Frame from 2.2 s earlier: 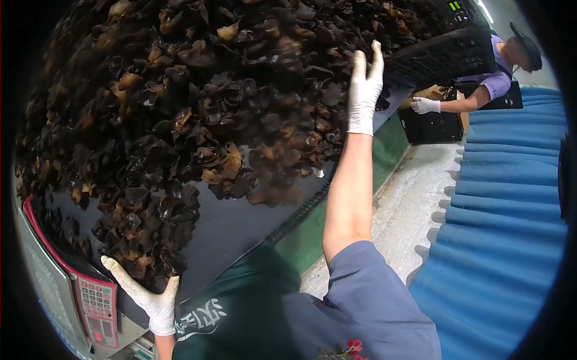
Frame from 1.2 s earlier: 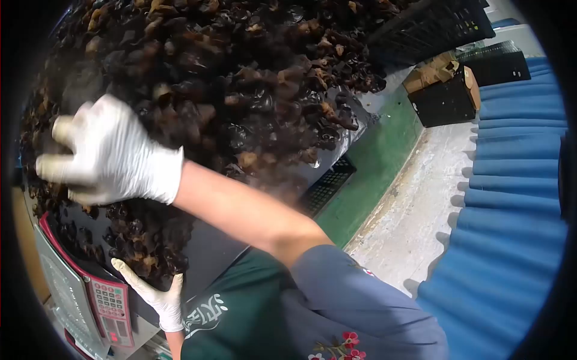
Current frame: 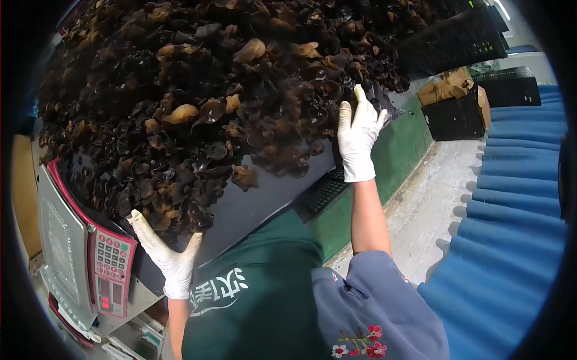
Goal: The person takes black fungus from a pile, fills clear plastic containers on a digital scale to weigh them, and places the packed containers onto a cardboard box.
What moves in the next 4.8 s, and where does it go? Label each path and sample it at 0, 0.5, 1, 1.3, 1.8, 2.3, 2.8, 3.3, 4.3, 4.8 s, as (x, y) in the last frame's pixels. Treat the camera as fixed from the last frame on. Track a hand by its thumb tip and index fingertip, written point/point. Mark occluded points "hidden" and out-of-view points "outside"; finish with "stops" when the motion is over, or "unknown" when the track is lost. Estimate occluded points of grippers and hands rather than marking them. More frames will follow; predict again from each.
single piece of black fungus: hidden hidden hidden hidden hidden hidden hidden hidden (349, 132) (341, 147)
left hand: (194, 232)/(137, 213) (195, 233)/(137, 213) (193, 233)/(128, 220) (192, 232)/(126, 221) (192, 233)/(130, 218) stops
right hand: (339, 104)/(360, 86) (265, 128)/(295, 96) (138, 193)/(121, 160) (98, 176)/(85, 126) (359, 109)/(360, 99) (371, 112)/(375, 100) (382, 101)/(384, 77) (373, 105)/(378, 77) (337, 127)/(341, 118) (348, 156)/(352, 152)

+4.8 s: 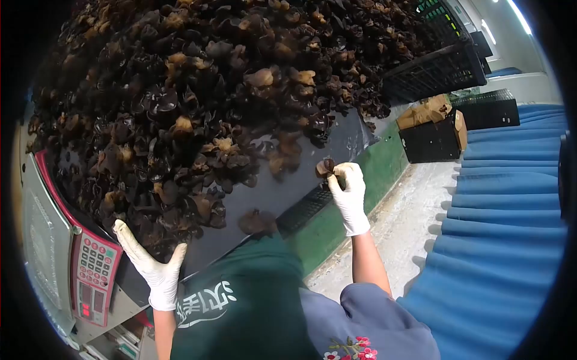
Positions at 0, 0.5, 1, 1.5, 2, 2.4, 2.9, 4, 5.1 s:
handful of black fungus: (158, 223) (158, 223) (158, 223) (158, 223) (149, 229) (109, 254) (39, 248) (49, 247) (49, 247)
single piece of black fungus: (325, 167) (324, 164) (270, 206) hidden hidden hidden hidden hidden hidden
left hand: (179, 245)/(121, 223) (178, 244)/(122, 223) (181, 244)/(120, 223) (182, 264)/(124, 247) (166, 250)/(125, 215) (131, 285)/(76, 248) unknown
right hand: (331, 176)/(335, 173) (328, 171)/(332, 161) (268, 224)/(266, 196) (198, 238)/(196, 191) (162, 244)/(139, 200) (110, 278)/(81, 238) unknown

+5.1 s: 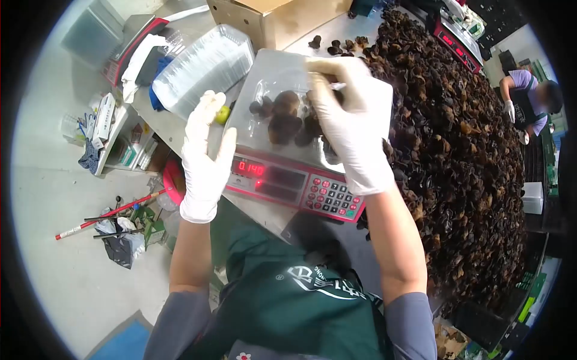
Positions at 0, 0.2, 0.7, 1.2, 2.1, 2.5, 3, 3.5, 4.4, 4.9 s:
small clump of black fungus: hidden hidden hidden hidden (386, 238) (407, 226) (347, 232) (364, 238) stops
left hand: (226, 131)/(219, 97) (217, 140)/(209, 105) (240, 139)/(241, 105) (291, 132)/(295, 122) (231, 133)/(236, 111) (221, 140)/(219, 117) (256, 162)/(282, 149) (253, 105)/(256, 64) (256, 118)/(249, 86) (268, 91)/(272, 68)
right hand: (311, 81)/(313, 71) (297, 85)/(289, 81) (415, 221)/(410, 213) (359, 252)/(362, 239) (381, 243)/(387, 238) (405, 227)/(410, 218) (340, 230)/(349, 220) (363, 242)/(368, 233) (367, 247)/(372, 226) (367, 243)/(369, 225)

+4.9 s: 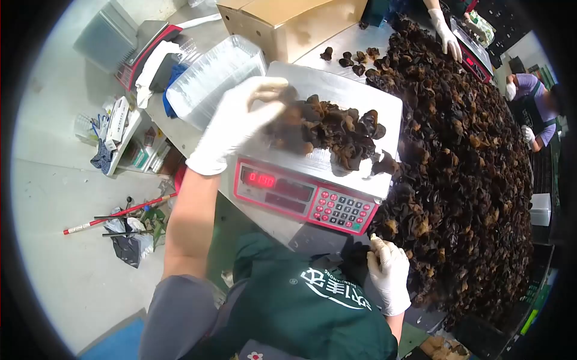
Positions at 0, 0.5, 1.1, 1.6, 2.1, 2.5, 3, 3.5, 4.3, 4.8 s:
clear plastic container: (323, 133) (323, 133) (323, 133) (323, 133) (323, 133) (323, 133) (324, 129) (296, 34) outside outside
clear plastic container: hidden hidden hidden hidden hidden hidden hidden hidden (221, 77) (325, 111)
handful of black fungus: (329, 130) (329, 130) (329, 130) (329, 130) (329, 130) (329, 130) (326, 119) (297, 14) outside outside
left hand: (278, 107)/(283, 83) (237, 97)/(241, 81) (239, 125)/(239, 104) (231, 128)/(232, 110) (236, 130)/(239, 112) (242, 138)/(242, 119) (255, 127)/(257, 120) (236, 12)/(237, 13) (197, 102)/(194, 100) (287, 153)/(278, 140)
right hand: (372, 255)/(374, 238) (390, 243)/(393, 233) (400, 182)/(406, 168) (386, 165)/(387, 152) (406, 179)/(395, 167) (415, 173)/(414, 163) (382, 153)/(386, 159) (348, 28)/(349, 35) (478, 171)/(474, 160) (411, 297)/(414, 287)

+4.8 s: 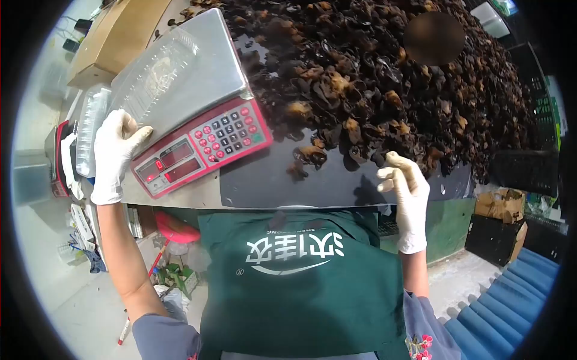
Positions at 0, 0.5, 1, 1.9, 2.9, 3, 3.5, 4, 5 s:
handful of black fungus: hidden hidden hidden (299, 154) (301, 156) (301, 150) (298, 159) (302, 161) (316, 158)
left hand: (145, 132)/(129, 131) (302, 182)/(299, 148) (302, 184)/(284, 143) (310, 185)/(289, 135) (312, 186)/(287, 131) (315, 185)/(287, 128) (306, 186)/(285, 132) (311, 189)/(279, 129) (307, 182)/(301, 124)
right hand: (394, 170)/(389, 156) (334, 154)/(332, 134) (321, 175)/(316, 159) (308, 176)/(307, 144) (314, 180)/(315, 146) (317, 162)/(320, 129) (316, 195)/(309, 166) (305, 126)/(308, 109) (330, 173)/(326, 121)

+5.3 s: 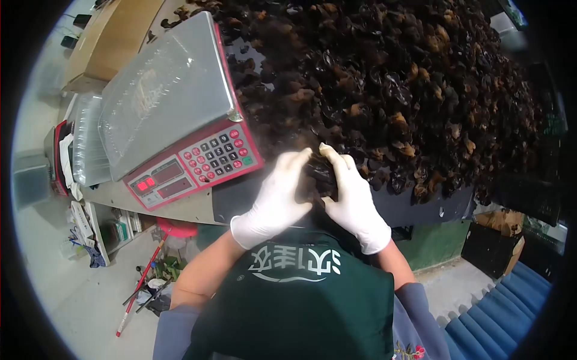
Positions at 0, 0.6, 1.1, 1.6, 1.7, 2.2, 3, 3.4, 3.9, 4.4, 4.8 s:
handful of black fungus: (317, 175) (143, 77) (151, 85) stops
handful of black fungus: hidden hidden hidden (295, 157) (295, 157) (272, 179) (296, 181) (304, 184) (142, 117) (114, 114) (113, 120)
left hand: (303, 199)/(308, 150) (141, 106)/(124, 65) (116, 137)/(93, 103) (261, 215)/(260, 195) (276, 211)/(277, 194) (282, 210)/(259, 169) (293, 211)/(272, 156) (294, 206)/(291, 160) (141, 146)/(114, 98) (113, 153)/(96, 116) (78, 132)/(74, 116)
right hand: (322, 191)/(325, 147) (156, 77)/(141, 41) (230, 52)/(222, 14) (349, 227)/(356, 199) (324, 222)/(323, 202) (281, 193)/(273, 170) (310, 202)/(306, 143) (305, 197)/(302, 156) (146, 134)/(121, 80) (118, 91)/(110, 81) (180, 61)/(161, 38)

